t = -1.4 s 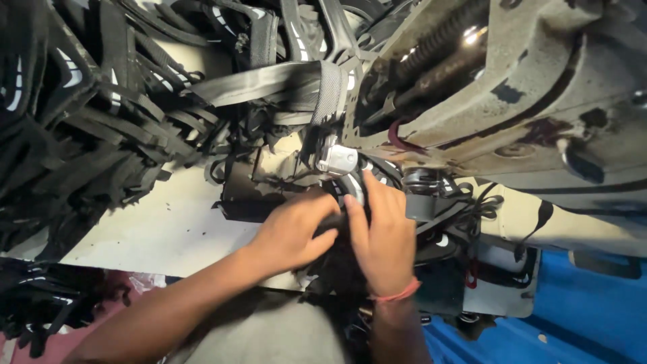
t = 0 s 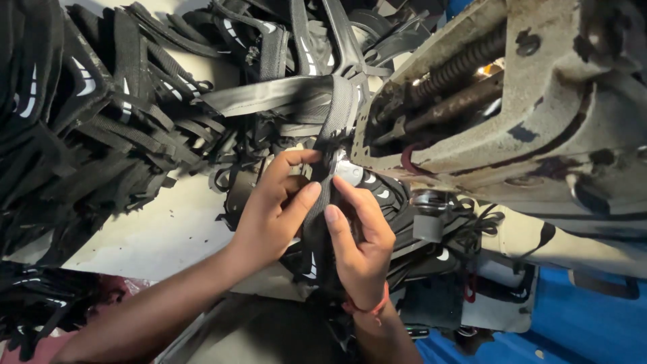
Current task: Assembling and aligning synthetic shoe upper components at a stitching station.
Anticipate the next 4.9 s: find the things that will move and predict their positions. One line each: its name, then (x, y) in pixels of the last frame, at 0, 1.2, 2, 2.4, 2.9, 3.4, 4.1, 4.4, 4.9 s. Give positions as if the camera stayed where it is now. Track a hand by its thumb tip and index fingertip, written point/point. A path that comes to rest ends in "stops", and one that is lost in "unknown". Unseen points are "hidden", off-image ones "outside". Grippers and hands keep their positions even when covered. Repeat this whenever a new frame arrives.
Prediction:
black V-shaped shoe piece with white dashes: (314, 255) (324, 175) (315, 147) (332, 139) (331, 146) (322, 152) (333, 110) (343, 82) (310, 84)
left hand: (315, 190)/(316, 159) (306, 174)/(317, 142) (318, 165)/(310, 153) (321, 152)/(322, 136) (318, 161)/(319, 151) (319, 165)/(315, 142) (306, 217)/(301, 211) (315, 164)/(318, 131) (316, 236)/(307, 214)
right hand: (331, 210)/(338, 180) (327, 203)/(334, 172) (382, 227)/(398, 214) (535, 258)/(570, 258) (567, 266)/(587, 255) (329, 208)/(343, 170) (329, 208)/(336, 174) (327, 204)/(336, 168) (339, 226)/(350, 204)

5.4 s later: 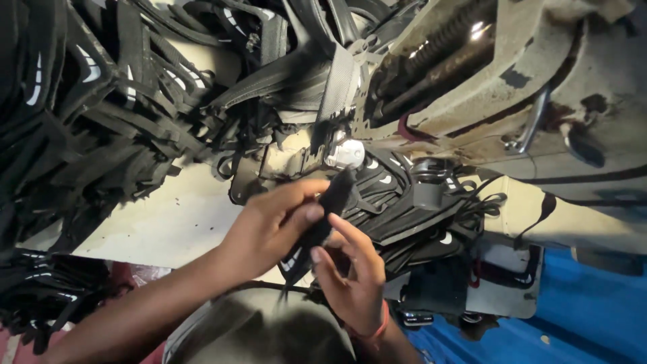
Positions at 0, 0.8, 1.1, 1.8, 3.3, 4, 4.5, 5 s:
black V-shaped shoe piece with white dashes: (303, 248) (293, 232) (306, 209) (315, 147) (327, 139) (325, 147) (319, 141) (315, 150)
left hand: (322, 213)/(330, 187) (307, 157)/(313, 132) (301, 202)/(299, 178) (302, 151)/(313, 123) (318, 157)/(322, 145) (306, 146)/(314, 148) (306, 152)/(316, 144) (315, 171)/(313, 156)
right hand: (317, 252)/(334, 217) (324, 197)/(333, 160) (322, 195)/(333, 154) (331, 190)/(331, 161) (519, 238)/(557, 241) (527, 240)/(566, 243) (537, 241)/(577, 242) (324, 197)/(336, 160)

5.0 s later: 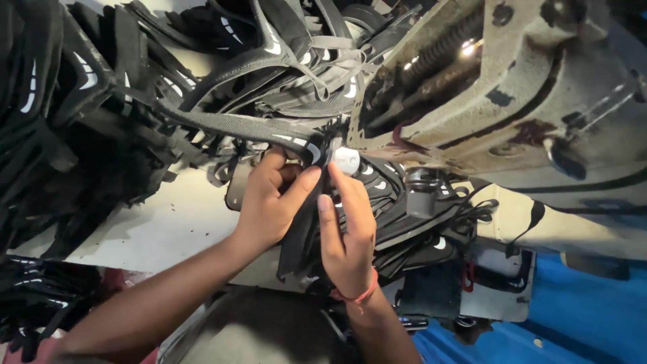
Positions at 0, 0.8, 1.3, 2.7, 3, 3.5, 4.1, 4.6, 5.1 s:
black V-shaped shoe piece with white dashes: (313, 152) (305, 105) (292, 79) (292, 79) (292, 79) (292, 79) hidden hidden hidden
black V-shaped shoe piece with white dashes: (340, 197) (340, 197) (340, 197) (297, 233) (297, 219) (310, 164) (306, 146) (320, 132) (313, 139)
left hand: (314, 174)/(311, 158) (306, 180)/(306, 154) (319, 199)/(315, 200) (301, 170)/(303, 139) (291, 200)/(292, 177) (299, 173)/(312, 132) (310, 168)/(304, 155) (319, 148)/(325, 130) (309, 157)/(311, 145)
right hand: (322, 198)/(333, 163) (340, 248)/(340, 239) unknown

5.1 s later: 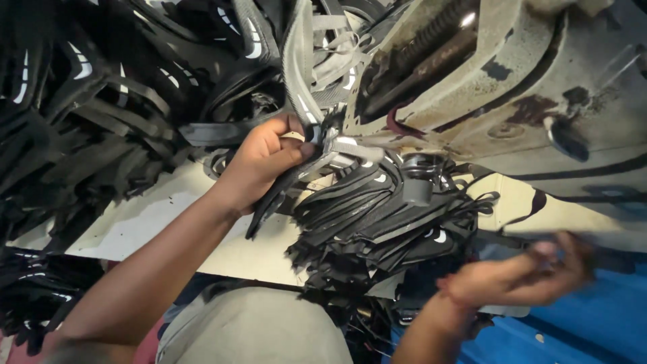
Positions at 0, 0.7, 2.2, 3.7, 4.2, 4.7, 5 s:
black V-shaped shoe piece with white dashes: (314, 133) (310, 123) (270, 106) stops
black V-shaped shoe piece with white dashes: hidden hidden hidden (367, 210) (368, 210) (367, 207) (354, 275)
stack of black shoe pieces: (376, 220) (376, 220) (418, 227) (360, 256) (348, 215) stops
left hand: (310, 151)/(312, 139) (293, 194)/(297, 199) (415, 247)/(421, 178) (358, 247)/(353, 211) (352, 234)/(350, 210) (349, 235)/(347, 208) (327, 290)/(327, 272)
right hand: (538, 243)/(550, 235) (315, 194)/(323, 155) (428, 261)/(453, 247) unknown

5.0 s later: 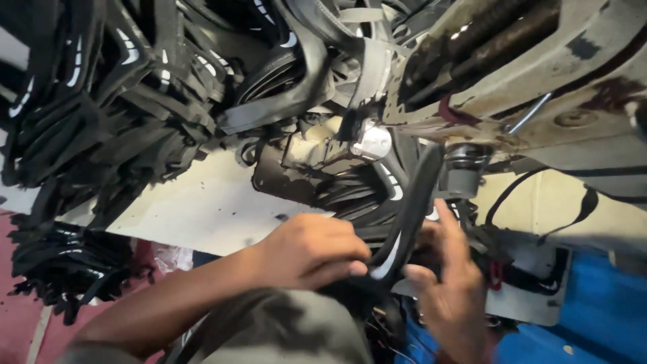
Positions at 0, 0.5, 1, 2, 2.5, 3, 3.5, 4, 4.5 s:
black V-shaped shoe piece with white dashes: (387, 263) (331, 217) (314, 201) (328, 102) (330, 103) (344, 100) (344, 108) (339, 93) (356, 35)
left hand: (360, 276)/(359, 258) (335, 181)/(342, 146) (335, 158)/(332, 127) (326, 136)/(343, 110) (344, 149)/(332, 132) (340, 129)/(345, 114) (335, 133)/(340, 116) (325, 170)/(316, 180) (325, 191)/(316, 190)
right hand: (410, 263)/(441, 206) (359, 202)/(372, 166) (346, 176)/(353, 141) (346, 177)/(348, 144) (367, 182)/(369, 143) (575, 256)/(603, 251) (567, 264)/(568, 253) (340, 175)/(353, 136) (349, 179)/(355, 144)

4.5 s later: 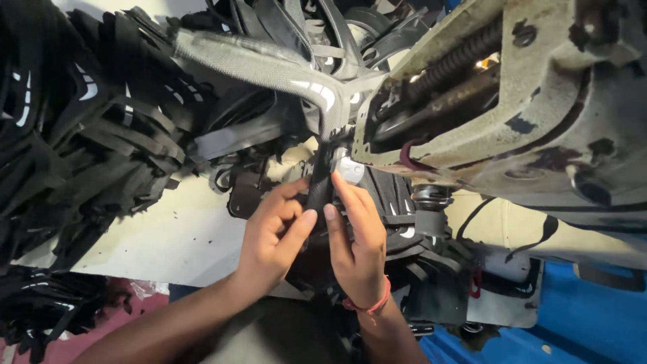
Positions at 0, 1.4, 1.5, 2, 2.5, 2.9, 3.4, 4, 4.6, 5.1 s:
black V-shaped shoe piece with white dashes: (330, 101) (338, 54) (338, 54) (338, 54) (338, 54) hidden hidden hidden hidden hidden
black V-shaped shoe piece with white dashes: hidden (315, 249) (316, 255) (308, 247) (312, 204) (316, 151) (311, 146) (318, 143) (316, 149) (314, 135)
left hand: (309, 217)/(300, 216) (311, 195)/(307, 154) (313, 194)/(316, 168) (310, 168)/(304, 131) (296, 217)/(304, 178) (301, 156)/(311, 120) (312, 165)/(298, 149) (312, 167)/(313, 148) (322, 171)/(316, 145) (301, 235)/(296, 201)
right hand: (331, 207)/(335, 174) (331, 228)/(341, 191) (333, 221)/(339, 184) (324, 200)/(329, 163) (324, 207)/(333, 167) (330, 198)/(328, 171) (351, 202)/(351, 174) (525, 260)/(554, 254) (329, 218)/(343, 180) (325, 200)/(331, 165)

